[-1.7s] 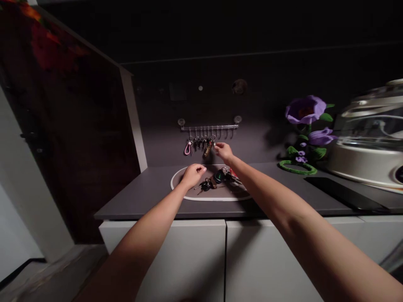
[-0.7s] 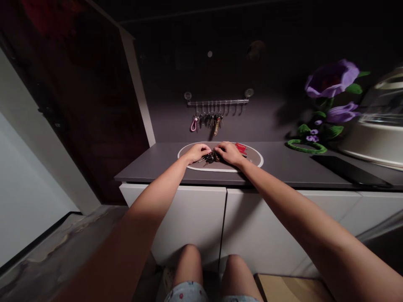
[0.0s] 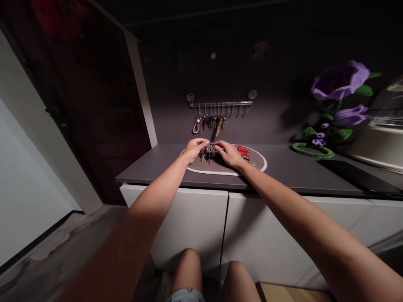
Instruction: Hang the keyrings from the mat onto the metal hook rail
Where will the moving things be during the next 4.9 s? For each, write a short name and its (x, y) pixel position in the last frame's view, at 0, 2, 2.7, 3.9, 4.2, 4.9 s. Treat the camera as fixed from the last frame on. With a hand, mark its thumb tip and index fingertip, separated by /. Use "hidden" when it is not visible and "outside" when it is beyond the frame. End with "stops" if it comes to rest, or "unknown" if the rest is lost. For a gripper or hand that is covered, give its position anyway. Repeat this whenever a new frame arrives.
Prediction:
black key bunch with brown fob: (208, 153) (226, 133) hidden (228, 124) (229, 128) (229, 128)
left hand: (210, 142)/(209, 142) (213, 144)/(213, 149) (213, 145)/(213, 150) (213, 146)/(213, 150) (213, 146)/(213, 149) (217, 145)/(216, 147)
right hand: (216, 147)/(213, 146) (229, 121)/(226, 125) unknown

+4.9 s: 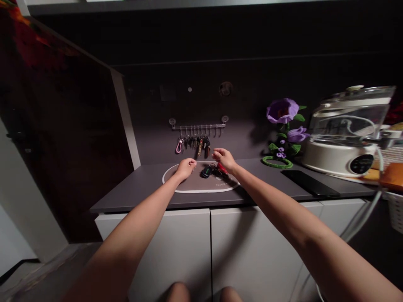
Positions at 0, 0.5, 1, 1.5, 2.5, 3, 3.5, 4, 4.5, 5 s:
keyring with black and red fob: (222, 169) hidden hidden hidden (211, 163) (213, 159) (214, 157) (206, 162) (206, 165) (206, 166)
left hand: (197, 164)/(197, 165) (200, 168)/(201, 166) (200, 170)/(201, 169) (199, 168)/(200, 168) (203, 165)/(205, 165) (209, 170)/(210, 170) (204, 162)/(204, 164) (200, 155)/(199, 158) (202, 156)/(201, 158) (206, 158)/(205, 158)
right hand: (215, 152)/(213, 151) (215, 158)/(214, 159) (213, 176)/(212, 175) (212, 172)/(212, 174) (211, 157)/(213, 162) (213, 154)/(214, 158) (216, 152)/(217, 156) (210, 159)/(212, 162) (209, 159)/(209, 157) (207, 159)/(208, 160)

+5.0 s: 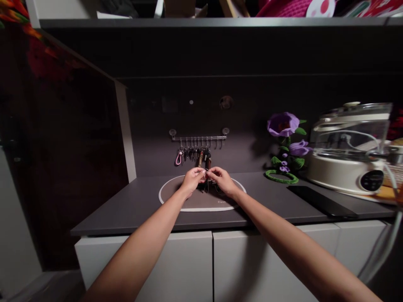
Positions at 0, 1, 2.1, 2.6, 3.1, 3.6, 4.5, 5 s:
keyring with black and red fob: (207, 180) (211, 153) (212, 157) stops
key bunch with dark green car fob: (205, 184) (205, 184) (205, 184) (205, 184) (209, 184) (207, 181) (201, 176) (206, 178)
left hand: (207, 171)/(206, 171) (199, 173)/(201, 176) (199, 174)/(201, 175) (204, 181)/(204, 176) (206, 186)/(206, 182) (203, 175)/(203, 180) (195, 166)/(197, 172) (200, 171)/(202, 174)
right hand: (208, 172)/(209, 173) (214, 143)/(214, 146) (216, 154)/(216, 152) (215, 173)/(213, 174) (214, 182)/(212, 182) (213, 180)/(211, 180) (211, 174)/(211, 176) (214, 167)/(215, 171)

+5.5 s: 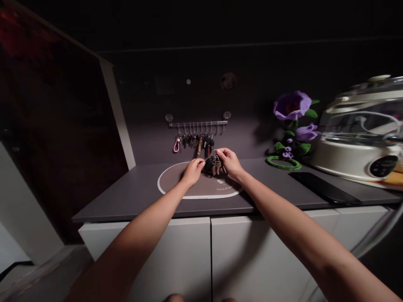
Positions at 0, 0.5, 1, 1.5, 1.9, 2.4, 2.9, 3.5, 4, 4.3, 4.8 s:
key bunch with dark green car fob: (212, 165) (218, 152) (219, 141) stops
keyring with flat red tag: (214, 169) (214, 169) (214, 169) (214, 169) (214, 169) (214, 169) (214, 169) (209, 169) (206, 169) (206, 172) (206, 168)
right hand: (217, 150)/(217, 154) (221, 138)/(221, 142) (223, 126)/(222, 131) (223, 127)/(222, 131) (222, 130)/(221, 134) (222, 137)/(221, 133) (216, 152)/(214, 149) (210, 169)/(209, 171) (208, 170)/(208, 172) (206, 167)/(208, 169) (206, 164)/(207, 164)

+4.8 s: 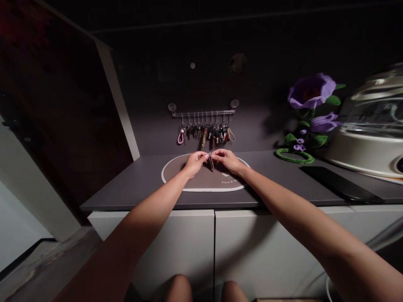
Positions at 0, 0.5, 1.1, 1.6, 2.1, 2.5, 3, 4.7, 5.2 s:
keyring with pink loop strap: (181, 137) (181, 137) (181, 137) (181, 137) (181, 137) (181, 137) (181, 137) (198, 127) (203, 113)
keyring with long brown strap: (205, 138) (205, 138) (205, 138) (205, 138) (205, 138) (205, 138) (205, 138) (207, 134) (207, 123)
black key bunch with brown fob: (212, 136) (212, 136) (212, 136) (212, 136) (212, 136) (212, 136) (212, 136) (211, 126) hidden
keyring with flat red tag: (211, 161) (216, 154) (238, 131) (233, 124) (232, 128) (231, 133) (231, 133) hidden hidden
left hand: (209, 155)/(209, 156) (211, 157)/(211, 158) (209, 158)/(209, 162) (209, 159)/(209, 163) (209, 158)/(209, 162) (210, 159)/(197, 136) (195, 177)/(177, 145) (185, 120)/(198, 119) (191, 107)/(196, 106)
right hand: (211, 157)/(212, 157) (217, 149)/(217, 150) (235, 121)/(237, 126) (234, 119)/(234, 121) unknown

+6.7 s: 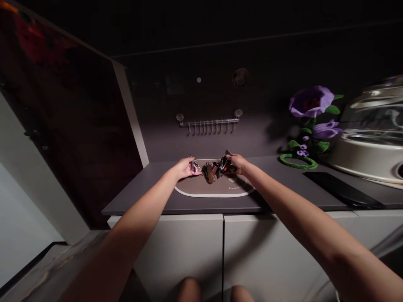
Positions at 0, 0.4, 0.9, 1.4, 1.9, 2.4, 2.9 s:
keyring with pink loop strap: (195, 168) (187, 171) (181, 176) stops
keyring with black and red fob: (224, 165) (232, 174) stops
left hand: (195, 159)/(196, 160) (188, 170)/(190, 163) (188, 170)/(186, 165) (183, 160)/(183, 179) (189, 161)/(188, 177) (190, 164)/(191, 165) (186, 173)/(191, 174)
right hand: (225, 156)/(224, 158) (239, 165)/(234, 161) (226, 169)/(221, 163) (221, 157)/(224, 179) (217, 158)/(219, 178) (194, 160)/(194, 160) (196, 169)/(195, 171)

